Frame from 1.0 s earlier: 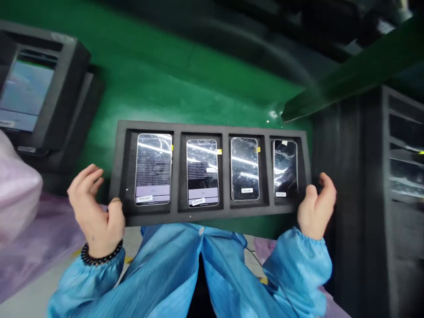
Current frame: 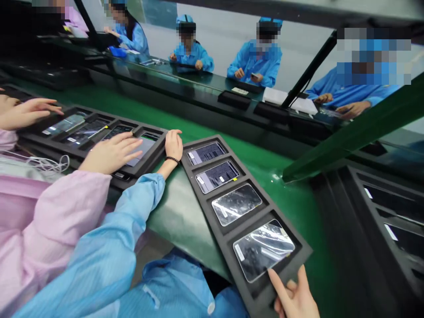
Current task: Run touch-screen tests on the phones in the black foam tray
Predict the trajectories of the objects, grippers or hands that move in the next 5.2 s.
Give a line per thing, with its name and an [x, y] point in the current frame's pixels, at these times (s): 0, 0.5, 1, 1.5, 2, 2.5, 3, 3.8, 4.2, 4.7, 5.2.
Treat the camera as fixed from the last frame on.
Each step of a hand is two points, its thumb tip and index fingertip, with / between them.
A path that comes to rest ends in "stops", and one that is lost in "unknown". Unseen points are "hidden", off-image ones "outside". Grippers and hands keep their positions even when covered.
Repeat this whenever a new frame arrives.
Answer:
black foam tray with four phones: [229, 194] [184, 130] [144, 127] stops
black foam tray with two phones: [401, 243] [401, 243] [401, 243] [401, 243] outside outside [242, 236] [238, 243] stops
left hand: [189, 136]/[184, 129] [210, 159]/[220, 153] [206, 163]/[214, 157] [280, 195]/[288, 191] [347, 252]/[363, 254] [250, 285]/[269, 296] unknown
right hand: [267, 268]/[283, 258] [224, 158]/[229, 157] unknown

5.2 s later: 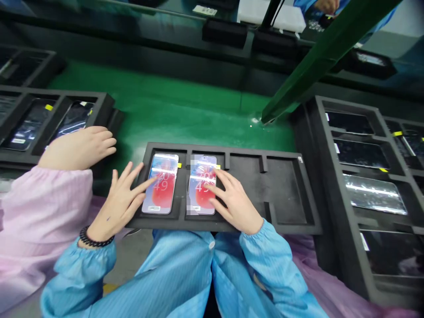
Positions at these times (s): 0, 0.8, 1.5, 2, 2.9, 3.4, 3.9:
left hand: [142, 194]/[156, 179] [136, 199]/[158, 191] [148, 176]/[155, 157] [149, 173]/[158, 156] [165, 169]/[172, 157] [140, 183]/[154, 171] [140, 195]/[155, 181]
right hand: [211, 198]/[205, 187] [207, 192]/[205, 198] [213, 177]/[210, 163] [196, 169]/[194, 159] [213, 169]/[212, 159] [202, 182]/[198, 172] [196, 192]/[192, 183]

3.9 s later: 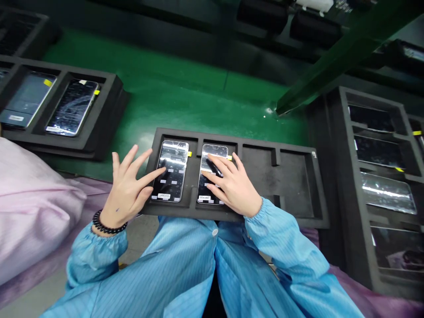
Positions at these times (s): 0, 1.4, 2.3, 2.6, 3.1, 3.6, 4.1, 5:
left hand: [152, 183]/[166, 169] [146, 188]/[160, 167] [142, 195]/[160, 170] [154, 182]/[166, 165] [150, 192]/[165, 180] [139, 213]/[158, 195] [138, 222]/[159, 195] [156, 235]/[176, 195]
right hand: [209, 183]/[203, 173] [209, 201]/[202, 192] [212, 216]/[204, 202] [217, 203]/[207, 190] [188, 185]/[183, 173] [177, 207]/[175, 198] [175, 181]/[172, 169] [203, 168]/[199, 152]

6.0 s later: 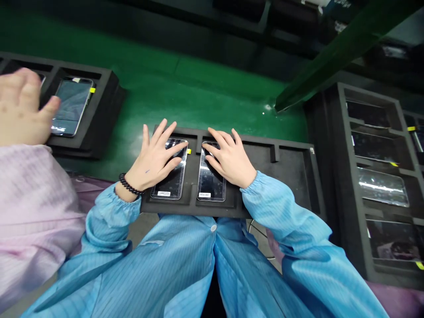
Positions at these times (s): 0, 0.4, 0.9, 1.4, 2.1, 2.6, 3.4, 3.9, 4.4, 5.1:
left hand: [180, 157]/[188, 144] [172, 154]/[176, 144] [171, 158]/[169, 146] [166, 184]/[162, 166] [155, 219]/[158, 194] [153, 218]/[157, 200] [165, 225]/[177, 199] [166, 225]/[183, 199] [174, 187]/[181, 177] [176, 157]/[183, 149]
right hand: [206, 155]/[203, 147] [215, 155]/[212, 147] [227, 158]/[225, 150] [225, 185]/[222, 175] [223, 213]/[221, 204] [226, 211]/[222, 204] [209, 209]/[205, 203] [201, 210]/[199, 202] [204, 185]/[199, 180] [207, 158]/[201, 157]

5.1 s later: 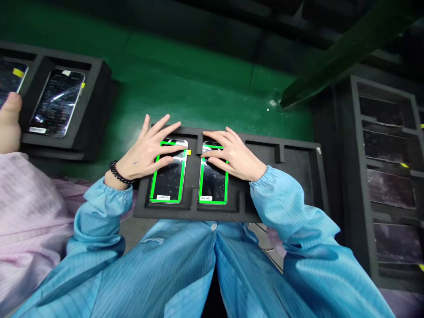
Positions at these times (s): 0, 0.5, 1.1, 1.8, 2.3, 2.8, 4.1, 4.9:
left hand: [175, 159]/[183, 149] [178, 153]/[184, 143] [179, 157]/[188, 144] [141, 196]/[136, 170] [146, 183]/[139, 155] [145, 182]/[142, 156] stops
right hand: [208, 159]/[201, 157] [210, 148]/[204, 146] [209, 150]/[203, 147] [234, 202]/[223, 196] [234, 164]/[230, 152] [224, 172]/[220, 162] [211, 171]/[206, 164] [208, 175]/[209, 165]

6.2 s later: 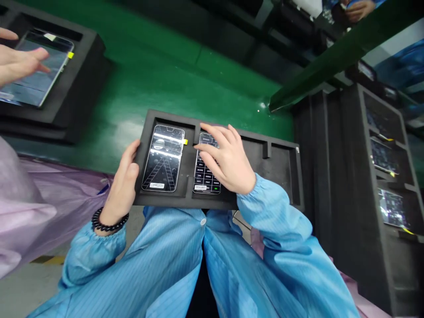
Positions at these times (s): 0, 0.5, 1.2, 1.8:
left hand: [134, 163]/[136, 140] [135, 163]/[138, 140] [135, 163]/[138, 140] [122, 165]/[135, 141]
right hand: [201, 153]/[196, 151] [179, 142]/[179, 140] [151, 181]/[157, 175] [151, 164]/[151, 161]

